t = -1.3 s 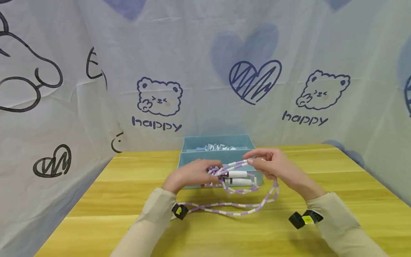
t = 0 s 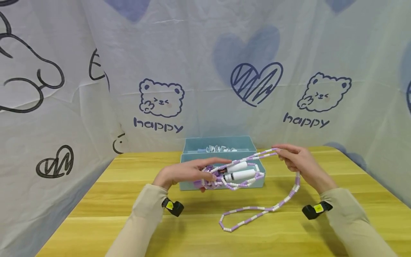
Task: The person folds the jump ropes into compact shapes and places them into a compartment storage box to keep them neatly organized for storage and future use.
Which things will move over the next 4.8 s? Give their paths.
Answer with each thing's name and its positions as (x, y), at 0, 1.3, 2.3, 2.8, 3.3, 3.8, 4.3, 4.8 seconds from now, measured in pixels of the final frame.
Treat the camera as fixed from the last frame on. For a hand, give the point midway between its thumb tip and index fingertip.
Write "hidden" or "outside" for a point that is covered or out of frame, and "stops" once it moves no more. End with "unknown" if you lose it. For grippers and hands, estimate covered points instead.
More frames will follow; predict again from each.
purple and white beaded jump rope: (232, 176) (227, 163) (236, 182) (237, 182) (234, 190) (234, 191) (234, 192) (236, 188)
left hand: (221, 167) (215, 159) (234, 179) (229, 179) (223, 189) (224, 190) (231, 185) (229, 180)
right hand: (269, 148) (248, 191) (229, 168) (232, 168) (249, 163) (262, 155) (273, 153) (286, 134)

